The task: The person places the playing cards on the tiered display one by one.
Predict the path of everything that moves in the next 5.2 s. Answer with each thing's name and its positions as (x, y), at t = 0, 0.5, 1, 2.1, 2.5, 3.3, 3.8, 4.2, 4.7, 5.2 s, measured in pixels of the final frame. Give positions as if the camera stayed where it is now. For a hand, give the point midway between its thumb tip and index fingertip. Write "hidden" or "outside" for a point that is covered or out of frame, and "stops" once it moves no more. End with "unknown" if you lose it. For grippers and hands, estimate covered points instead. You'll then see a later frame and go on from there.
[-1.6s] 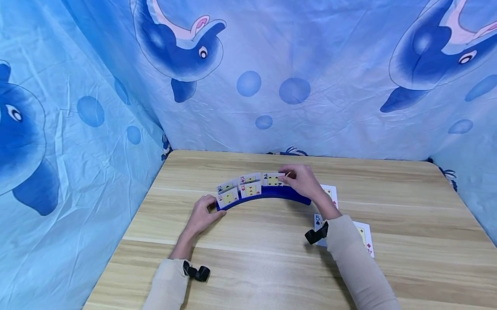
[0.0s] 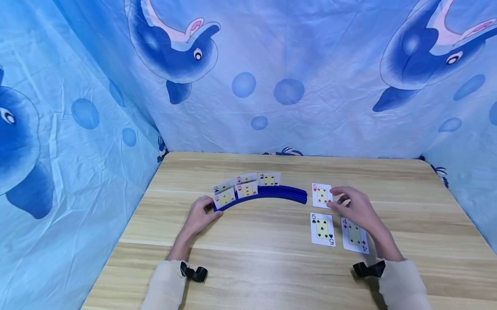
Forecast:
right hand: (327, 198) (341, 211) (354, 224) (348, 241) (348, 242) (350, 242) (350, 241) (350, 240) (352, 230) (356, 234)

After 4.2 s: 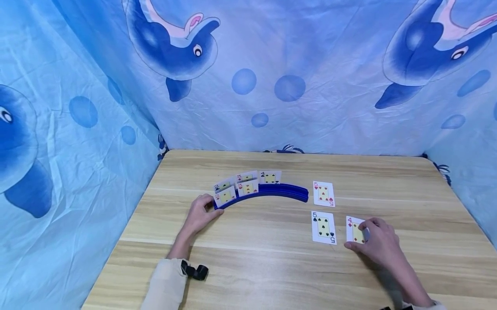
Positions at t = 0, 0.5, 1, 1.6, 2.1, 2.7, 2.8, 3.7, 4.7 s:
four of diamonds playing card: (359, 233) (359, 232) (362, 234) (366, 234) (367, 228) (344, 202) (341, 198) (294, 180) (272, 184)
right hand: (351, 239) (353, 229) (357, 233) (371, 228) (371, 225) (350, 199) (346, 194) (298, 175) (274, 179)

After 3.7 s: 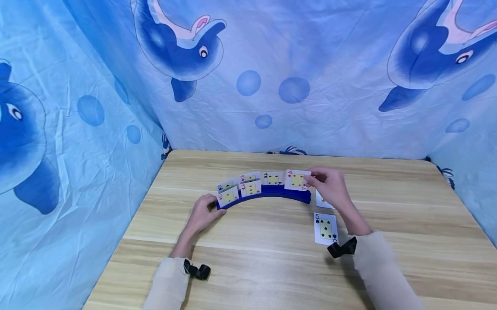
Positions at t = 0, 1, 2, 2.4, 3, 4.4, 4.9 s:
four of diamonds playing card: (297, 181) (275, 185) stops
right hand: (302, 176) (277, 180) (278, 182) (288, 178) (313, 177) (325, 196) (321, 198)

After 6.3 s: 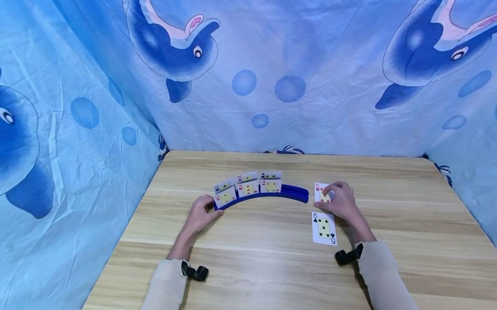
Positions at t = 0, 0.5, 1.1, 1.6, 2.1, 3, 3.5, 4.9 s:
five of hearts playing card: (325, 195) (325, 194) (331, 196) (334, 195) (336, 194) (313, 176) (300, 176) (295, 180)
right hand: (317, 200) (322, 191) (331, 191) (335, 190) (336, 188) (317, 172) (302, 170) (296, 175)

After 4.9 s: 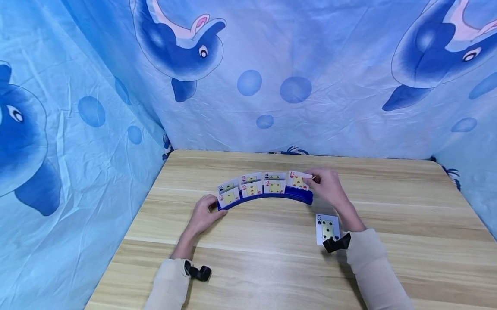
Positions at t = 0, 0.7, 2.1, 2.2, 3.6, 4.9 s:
right hand: (300, 177) (314, 184) (328, 229) (328, 231) (319, 235) (337, 224)

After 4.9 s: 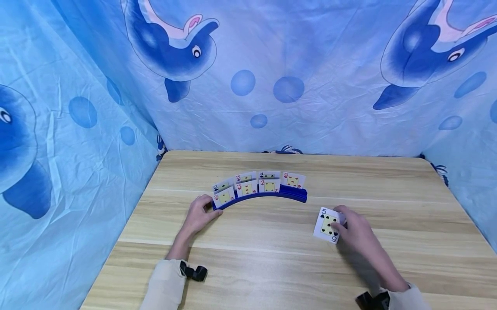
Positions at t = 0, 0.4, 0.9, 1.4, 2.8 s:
five of spades playing card: (328, 225) (327, 218) (319, 202) (304, 190) (294, 190)
right hand: (331, 221) (331, 215) (323, 199) (308, 188) (298, 188)

